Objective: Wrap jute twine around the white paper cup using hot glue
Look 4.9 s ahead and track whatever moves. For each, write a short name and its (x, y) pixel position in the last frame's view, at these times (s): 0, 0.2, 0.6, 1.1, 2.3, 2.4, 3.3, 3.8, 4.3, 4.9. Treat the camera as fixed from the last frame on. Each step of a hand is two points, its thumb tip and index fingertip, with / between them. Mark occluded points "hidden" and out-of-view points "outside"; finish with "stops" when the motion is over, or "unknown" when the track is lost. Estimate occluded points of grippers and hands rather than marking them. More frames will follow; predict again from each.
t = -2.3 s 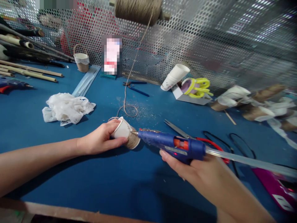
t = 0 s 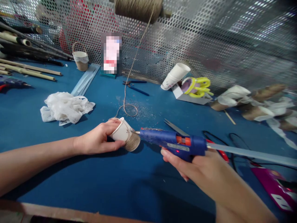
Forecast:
white paper cup partly wrapped in twine: (126, 134) (125, 134) (125, 133) (126, 134) (126, 135) (126, 135) (125, 129) (125, 129) (125, 136) (130, 139)
blue hot glue gun: (176, 143) (177, 146) (175, 151) (176, 144) (173, 140) (173, 139) (174, 110) (168, 109) (171, 112) (171, 112)
left hand: (125, 142)/(123, 144) (125, 141)/(125, 142) (125, 140)/(123, 141) (124, 143)/(123, 143) (123, 143)/(122, 144) (124, 143)/(122, 144) (124, 136)/(120, 137) (124, 136)/(120, 138) (126, 143)/(125, 143) (128, 148)/(128, 143)
right hand: (165, 151)/(183, 177) (163, 155)/(165, 165) (163, 158)/(160, 163) (165, 151)/(171, 168) (163, 148)/(171, 166) (163, 148)/(170, 165) (170, 110)/(171, 122) (166, 107)/(169, 109) (122, 130)/(127, 133) (137, 123)/(145, 126)

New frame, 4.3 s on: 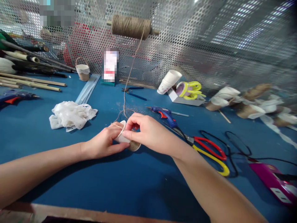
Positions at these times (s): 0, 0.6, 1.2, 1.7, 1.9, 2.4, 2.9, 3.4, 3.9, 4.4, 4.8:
white paper cup partly wrapped in twine: (127, 138) (132, 140) (133, 142) (133, 142) (133, 141) (133, 142) (131, 143) (131, 141) (131, 142) (129, 139) (130, 138)
left hand: (128, 144)/(128, 145) (130, 148)/(130, 144) (130, 150)/(129, 150) (129, 151)/(127, 152) (129, 152)/(128, 153) (130, 153)/(131, 151) (132, 140)/(133, 143) (130, 141)/(133, 143) (130, 142)/(133, 144) (136, 142)/(131, 140) (132, 142)/(130, 139)
right hand: (124, 132)/(129, 135) (136, 125)/(144, 128) (136, 125)/(141, 132) (136, 125)/(140, 133) (137, 123)/(139, 132) (137, 125)/(141, 134) (135, 130)/(139, 136) (136, 129)/(140, 135) (136, 128)/(139, 135) (134, 128)/(136, 134) (139, 123)/(140, 124)

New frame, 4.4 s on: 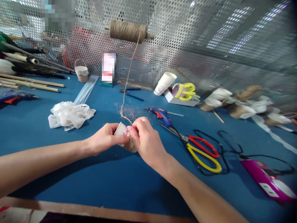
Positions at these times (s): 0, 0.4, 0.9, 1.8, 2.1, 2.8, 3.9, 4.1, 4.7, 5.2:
white paper cup partly wrapped in twine: (126, 137) (126, 136) (123, 134) stops
blue hot glue gun: (161, 113) (161, 113) (161, 113) (165, 135) (161, 137) (160, 140) (163, 139) (163, 138) (161, 133) (163, 135)
left hand: (131, 140)/(128, 138) (129, 140)/(127, 137) (125, 139)/(125, 137) (124, 137)/(125, 135) (124, 136)/(123, 136) (124, 136)/(124, 134) (122, 138)/(123, 138) stops
right hand: (130, 127)/(132, 132) (135, 121)/(136, 123) (160, 117)/(161, 115) (153, 142)/(153, 143) (153, 143)/(151, 147) (151, 148)/(149, 146) (153, 147)/(152, 148) (154, 147)/(152, 150) (152, 140)/(164, 154) (154, 142)/(154, 146)

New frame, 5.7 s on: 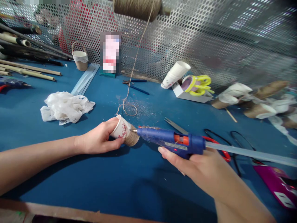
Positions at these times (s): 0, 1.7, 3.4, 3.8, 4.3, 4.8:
blue hot glue gun: (175, 140) (172, 133) (173, 134) (167, 130) (178, 107) (170, 106)
right hand: (161, 149)/(166, 163) (159, 141)/(177, 162) (160, 143)/(166, 154) (155, 138)/(163, 148) (168, 111)/(169, 119) (165, 103)/(166, 102)

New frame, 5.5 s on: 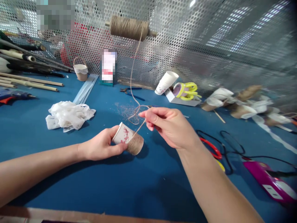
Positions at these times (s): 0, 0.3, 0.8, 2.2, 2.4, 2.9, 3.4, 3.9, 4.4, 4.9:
white paper cup partly wrapped in twine: (128, 139) (130, 142) (131, 142) (132, 143) (132, 143) (129, 136) (131, 132) (129, 137) (131, 147) (130, 145)
strand of jute twine: (138, 106) (141, 106) (138, 106) (135, 107) (133, 107) (125, 109) (123, 110) (123, 110) (120, 114) (120, 113)
left hand: (127, 146)/(126, 143) (128, 149)/(126, 147) (128, 151)/(127, 149) (127, 152)/(125, 155) (127, 153)/(124, 156) (126, 144)/(126, 143) (129, 141)/(131, 133) (128, 143)/(129, 139) (129, 150)/(129, 147) (129, 148)/(128, 145)
right hand: (140, 115)/(139, 118) (140, 116)/(140, 120) (136, 118)/(135, 122) (131, 123)/(132, 128) (129, 125)/(131, 131) (134, 117)/(129, 126) (136, 138)/(136, 124) (137, 134)/(132, 129) (129, 133)/(128, 134) (131, 133)/(133, 136)

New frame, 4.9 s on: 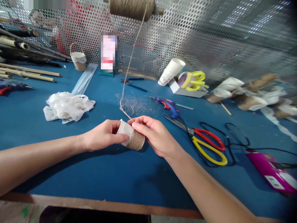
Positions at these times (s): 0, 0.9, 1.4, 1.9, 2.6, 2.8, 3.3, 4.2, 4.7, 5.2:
white paper cup partly wrapped in twine: (131, 136) (130, 136) (130, 138) (125, 128) stops
blue hot glue gun: (169, 104) (169, 104) (169, 104) (169, 105) (184, 116) (178, 128) (170, 132) (170, 133) (168, 136) (168, 137)
left hand: (130, 139)/(129, 136) (131, 135)/(128, 137) (130, 137)/(128, 140) (126, 128)/(126, 131) (125, 128)/(126, 133) (126, 126)/(128, 131) (126, 126)/(129, 130) (125, 124)/(127, 130) (124, 124)/(130, 128) (125, 124)/(129, 128)
right hand: (132, 123)/(135, 127) (131, 124)/(134, 127) (130, 125)/(127, 124) (168, 105)/(170, 103) (171, 128)/(167, 132) (168, 135)/(167, 143) (163, 140)/(158, 141) (162, 142)/(160, 145) (160, 145)/(157, 141) (160, 146)/(158, 145)

